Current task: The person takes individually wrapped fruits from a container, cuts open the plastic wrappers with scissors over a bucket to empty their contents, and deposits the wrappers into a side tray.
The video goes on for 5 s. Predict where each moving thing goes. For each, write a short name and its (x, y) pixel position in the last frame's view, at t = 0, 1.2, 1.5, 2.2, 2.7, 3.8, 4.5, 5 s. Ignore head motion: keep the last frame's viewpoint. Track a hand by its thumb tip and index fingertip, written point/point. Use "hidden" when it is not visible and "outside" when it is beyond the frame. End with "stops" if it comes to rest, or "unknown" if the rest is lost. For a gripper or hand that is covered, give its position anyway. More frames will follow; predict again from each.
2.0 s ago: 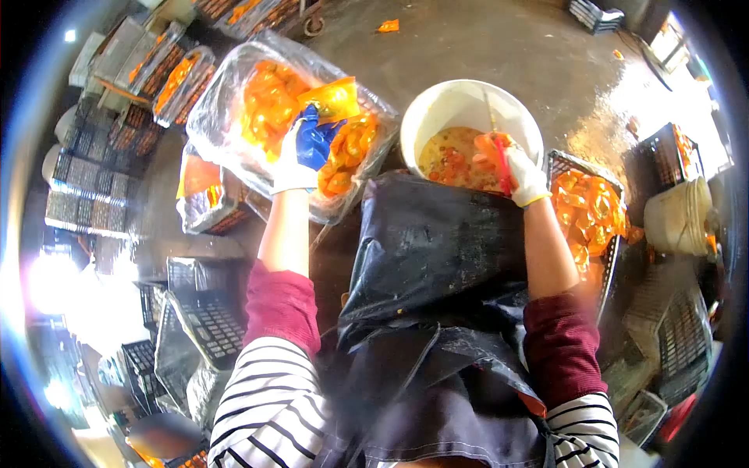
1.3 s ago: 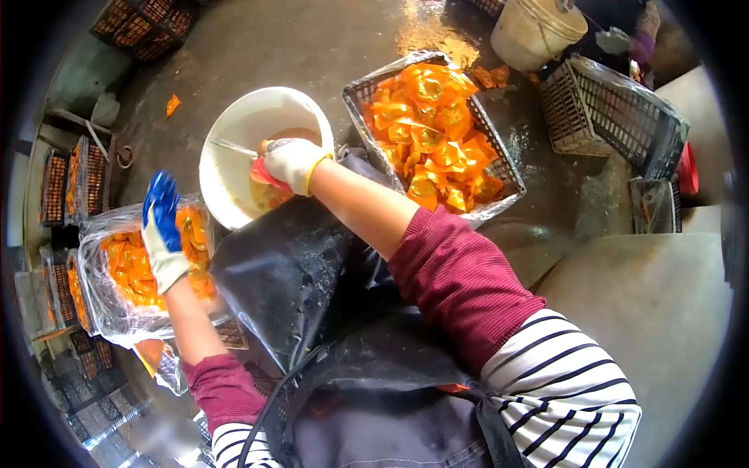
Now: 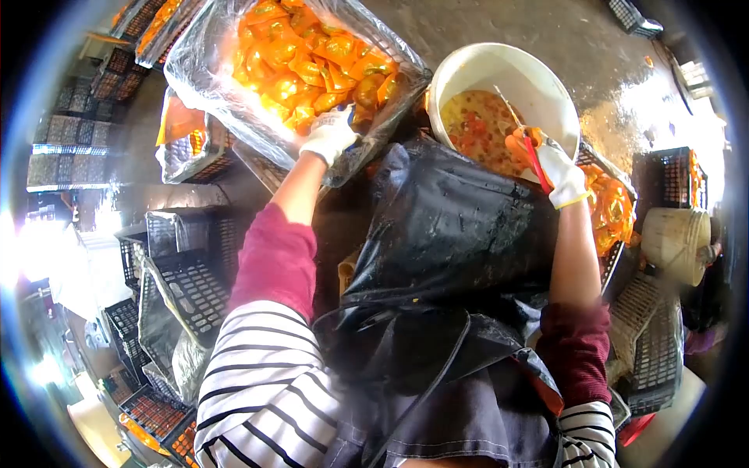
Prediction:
red-handled scissors: (524, 136) (517, 154) (531, 142) (519, 132) (518, 141) (533, 135) (537, 123) (532, 121)
orange wrapped fruit packet: hidden hidden hidden (384, 95) (341, 94) (498, 86) (521, 74) (520, 74)
left hand: (359, 130)/(350, 102) (594, 119)/(572, 101) (529, 65)/(527, 55) (376, 112)/(376, 91) (320, 74)/(333, 66) (503, 52)/(513, 57) (510, 84)/(513, 60) (517, 91)/(510, 75)
right hand: (523, 139)/(515, 140) (509, 138)/(509, 138) (525, 148)/(530, 144) (521, 143)/(517, 138) (513, 146)/(513, 144) (522, 139)/(514, 126) (527, 122)/(524, 121) (519, 121)/(519, 120)

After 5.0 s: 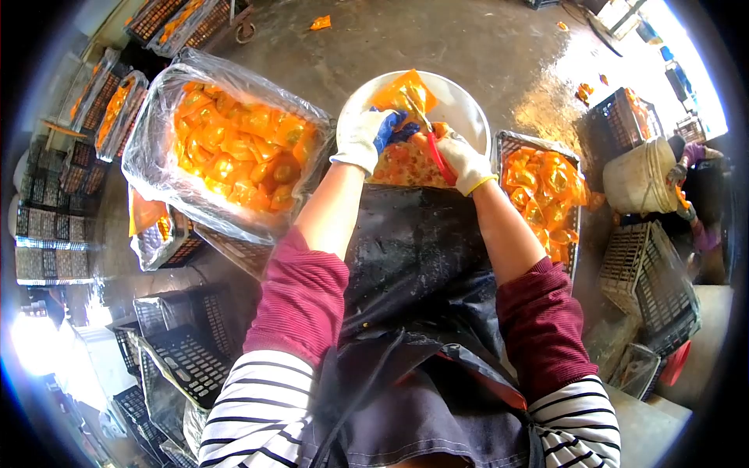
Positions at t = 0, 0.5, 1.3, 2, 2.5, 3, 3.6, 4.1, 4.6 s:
red-handled scissors: (429, 132) (431, 136) (429, 138) (429, 133) (435, 136) (474, 133) (486, 128) (470, 128) (463, 132)
orange wrapped fruit packet: (405, 95) (402, 99) (408, 112) (407, 105) (416, 106) (463, 70) hidden hidden hidden
orange wrapped fruit packet: hidden hidden hidden hidden hidden hidden hidden (312, 131) (262, 138)
left hand: (404, 112)/(398, 99) (393, 113)/(395, 112) (398, 120)/(400, 114) (394, 94)/(394, 91) (404, 107)/(405, 105) (332, 106)/(335, 93) (317, 138)/(307, 140) (322, 137)/(314, 133) (262, 140)/(268, 137)
right hand: (416, 137)/(418, 136) (415, 139)/(418, 135) (418, 141)/(419, 139) (426, 137)/(413, 149) (431, 142)/(433, 138) (461, 114)/(452, 112) (509, 107)/(475, 102) (483, 105)/(462, 106) (450, 120)/(445, 119)

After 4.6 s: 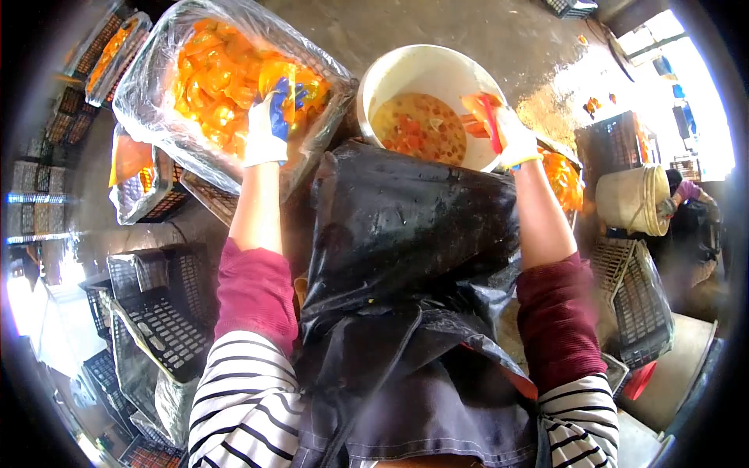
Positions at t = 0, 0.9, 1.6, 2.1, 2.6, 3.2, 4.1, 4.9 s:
red-handled scissors: (489, 117) hidden (580, 209) (491, 134) (454, 108) stops
orange wrapped fruit packet: (279, 84) (289, 130) (279, 128) (398, 65) (409, 60) (417, 57) (420, 61) (436, 65)
left hand: (280, 86)/(285, 85) (300, 142)/(296, 130) (254, 114)/(273, 107) (402, 41)/(401, 50) (387, 35)/(402, 42) (411, 69)/(403, 58) (421, 74)/(419, 64) (433, 67)/(431, 63)
right hand: (480, 103)/(473, 101) (462, 130)/(463, 129) (571, 211)/(576, 206) (488, 126)/(484, 105) (452, 118)/(442, 107) (444, 120)/(439, 112) stops

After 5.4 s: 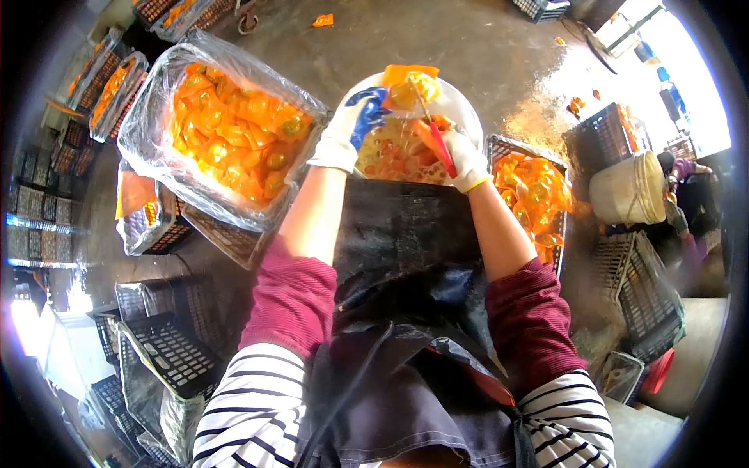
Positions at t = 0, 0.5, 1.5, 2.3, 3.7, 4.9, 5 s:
red-handled scissors: (433, 126) (496, 134) (463, 124) (416, 140) (422, 127) (468, 119) (508, 128)
orange wrapped fruit packet: hidden hidden (257, 148) (363, 84) (400, 94) (461, 72) (529, 90)
left hand: (373, 94)/(379, 90) (236, 149)/(238, 146) (236, 142)/(249, 138) (345, 65)/(357, 63) (405, 103)/(393, 85) (445, 86)/(444, 83) (465, 82)/(470, 80)
right hand: (426, 129)/(419, 126) (520, 116)/(492, 107) (474, 111)/(455, 107) (409, 141)/(401, 140) (415, 133)/(413, 130) (456, 115)/(447, 117) (506, 109)/(485, 107)

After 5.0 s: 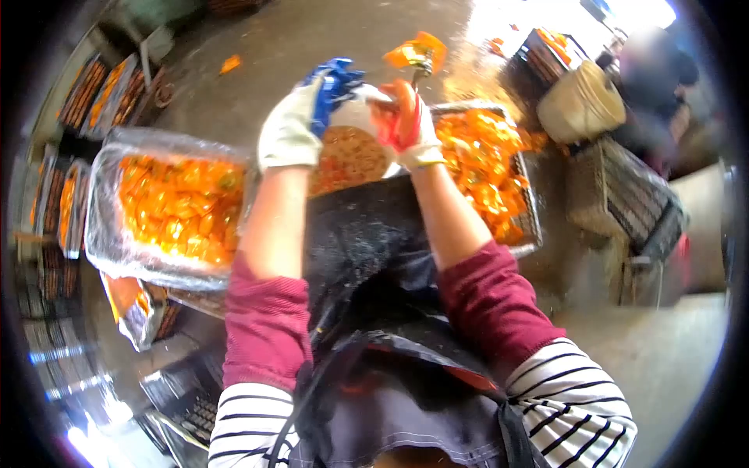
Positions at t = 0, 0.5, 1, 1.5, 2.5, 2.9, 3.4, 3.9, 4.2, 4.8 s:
red-handled scissors: (412, 99) (391, 111) (369, 117) (364, 118) (346, 135) (330, 140) (334, 136) stops
orange wrapped fruit packet: hidden hidden hidden (239, 206) (265, 115) (280, 117) (295, 109) (317, 113) (310, 108) (309, 110)
left hand: (343, 78)/(352, 72) (191, 220)/(197, 217) (240, 230)/(224, 217) (247, 207)/(245, 204) (255, 109)/(267, 102) (254, 104)/(280, 98) (296, 122)/(290, 102) (301, 132)/(300, 116) (289, 118)/(290, 106) (295, 110)/(296, 108)
right hand: (400, 83)/(384, 90) (396, 81)/(393, 103) (374, 92)/(353, 97) (367, 98)/(352, 90) (335, 143)/(332, 139) (323, 147)/(318, 147) (329, 145)/(327, 142) (322, 146)/(321, 144) (323, 143)/(322, 146) (331, 142)/(325, 148)

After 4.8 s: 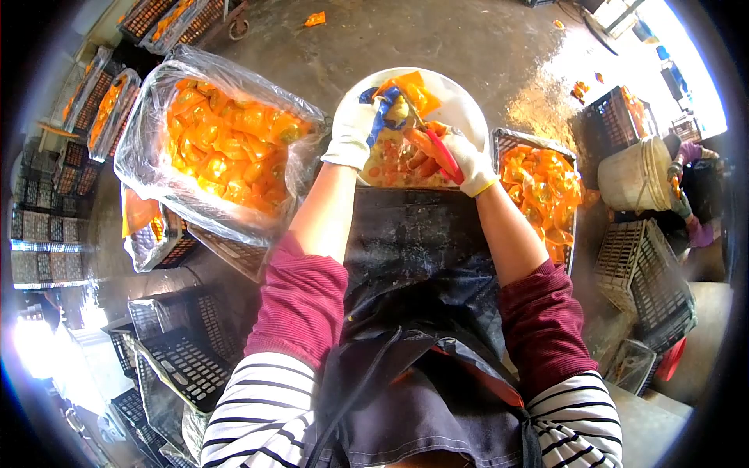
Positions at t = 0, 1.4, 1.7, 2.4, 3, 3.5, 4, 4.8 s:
red-handled scissors: (427, 131) (476, 123) (472, 122) (468, 128) (465, 124) (426, 141) (420, 144) (427, 133)
orange wrapped fruit packet: hidden hidden hidden (235, 166) (343, 113) (330, 87) (382, 112) (399, 93)
left hand: (396, 92)/(394, 89) (260, 172)/(254, 168) (268, 181)/(257, 172) (212, 160)/(226, 145) (348, 124)/(332, 99) (311, 63)/(333, 63) (367, 77)/(376, 90) (388, 107)/(390, 89)
right hand: (424, 138)/(413, 141) (491, 96)/(465, 92) (489, 103)/(466, 96) (479, 107)/(457, 107) (459, 110)/(447, 104) (418, 143)/(411, 134) (416, 152)/(411, 150) (417, 137)/(419, 134)

